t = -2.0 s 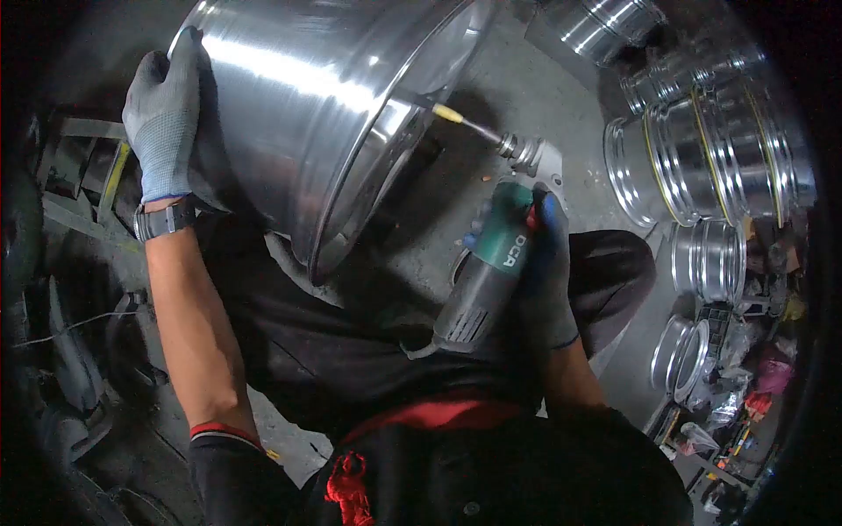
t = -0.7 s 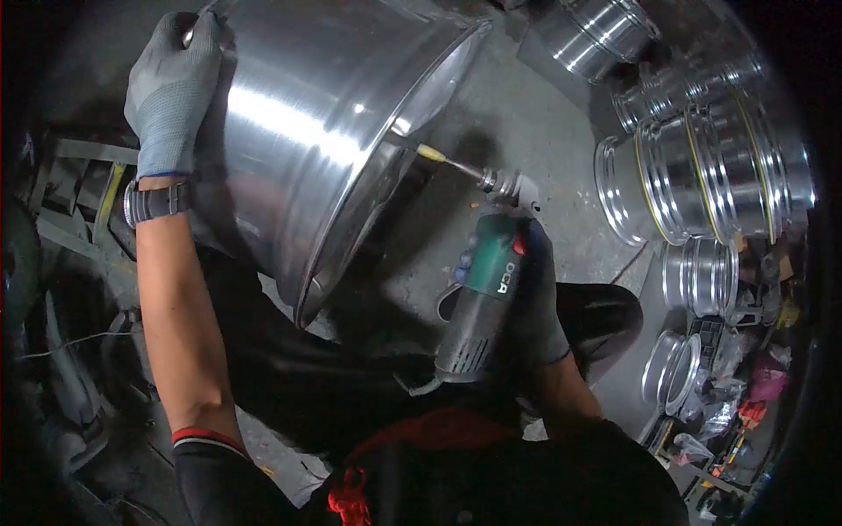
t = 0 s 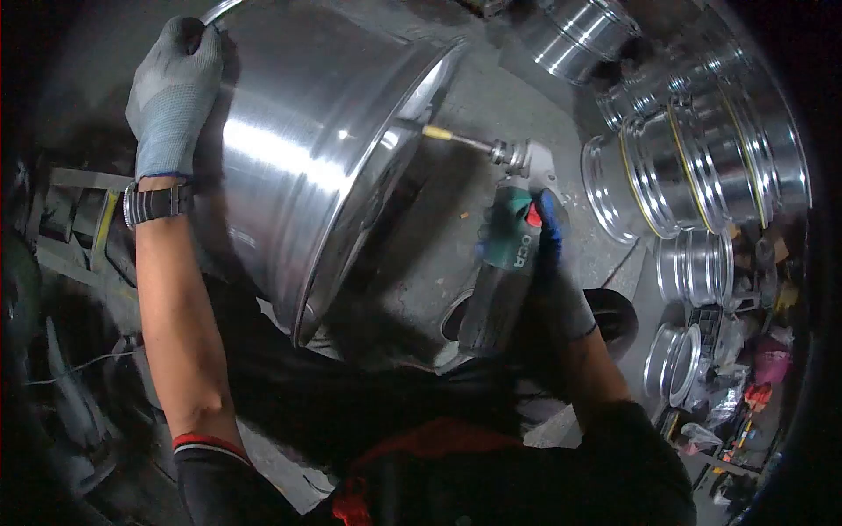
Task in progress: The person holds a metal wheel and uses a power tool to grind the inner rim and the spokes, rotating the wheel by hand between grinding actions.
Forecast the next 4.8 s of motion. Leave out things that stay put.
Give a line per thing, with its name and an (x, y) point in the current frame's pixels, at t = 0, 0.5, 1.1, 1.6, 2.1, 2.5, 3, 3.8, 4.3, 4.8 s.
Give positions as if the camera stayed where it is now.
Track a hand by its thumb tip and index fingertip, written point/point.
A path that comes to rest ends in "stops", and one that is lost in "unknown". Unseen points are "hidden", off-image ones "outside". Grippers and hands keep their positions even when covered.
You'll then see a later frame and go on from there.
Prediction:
large silver alloy wheel: (309, 155) (304, 152) (305, 153) (303, 154) (306, 149) (302, 131) stops
green DCA angle grinder: (509, 247) (577, 196) (569, 180) (566, 179) (563, 182) (582, 199) (566, 197) (559, 198) stops
left hand: (213, 25)/(197, 22) (186, 49)/(177, 43) (177, 60)/(164, 56) (178, 58)/(167, 53) (183, 51)/(169, 46) (434, 201)/(446, 161) (594, 127)/(566, 138) (582, 131)/(560, 133) stops
right hand: (545, 192)/(506, 191) (598, 140)/(563, 132) (587, 121)/(551, 118) (585, 120)/(551, 118) (583, 120)/(545, 122) (623, 149)/(580, 139) (597, 151)/(570, 130) unknown

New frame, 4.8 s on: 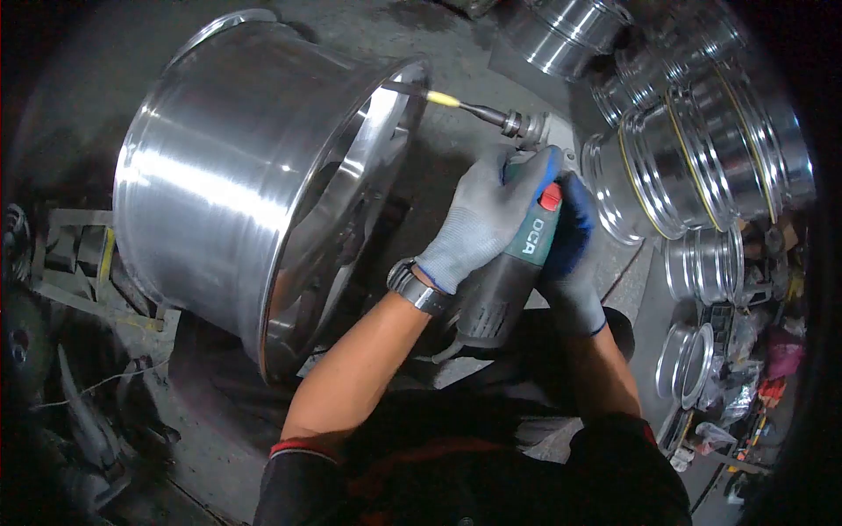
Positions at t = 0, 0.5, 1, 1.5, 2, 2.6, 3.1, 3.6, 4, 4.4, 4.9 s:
left hand: (537, 156)/(524, 158) (560, 166)/(546, 161) (543, 151)/(527, 159) (536, 153)/(524, 166) (530, 152)/(514, 162) (524, 154)/(518, 160) (514, 146)/(508, 153) (525, 151)/(517, 158) (526, 161)/(514, 164) (533, 157)/(516, 165) (537, 157)/(513, 165)
right hand: (542, 185)/(525, 159) (598, 195)/(551, 166) (589, 186)/(545, 160) (584, 183)/(540, 162) (583, 182)/(538, 161) (577, 180)/(534, 163) (573, 181)/(528, 164) (574, 180)/(531, 162) (571, 183)/(527, 170) (579, 185)/(529, 164) (579, 182)/(529, 165)

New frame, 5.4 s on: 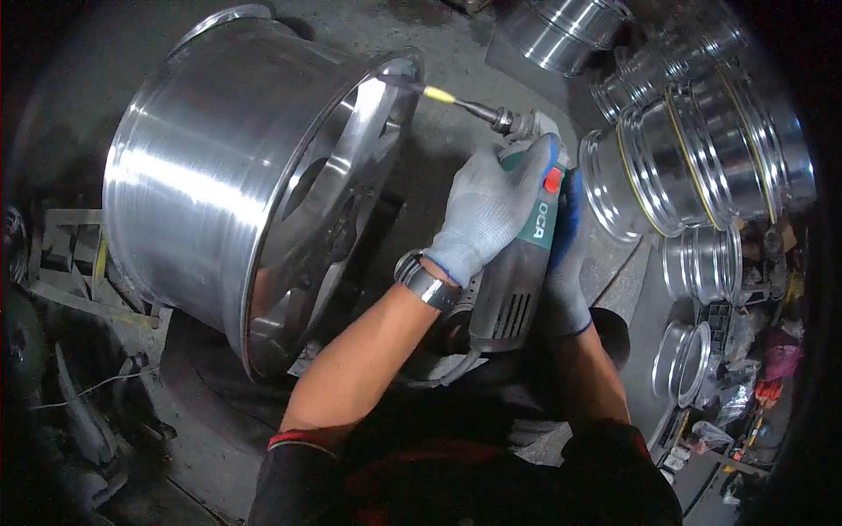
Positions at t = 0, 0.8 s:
green DCA angle grinder: (526, 226) (543, 213)
left hand: (543, 145)/(512, 149) (567, 146)/(525, 150)

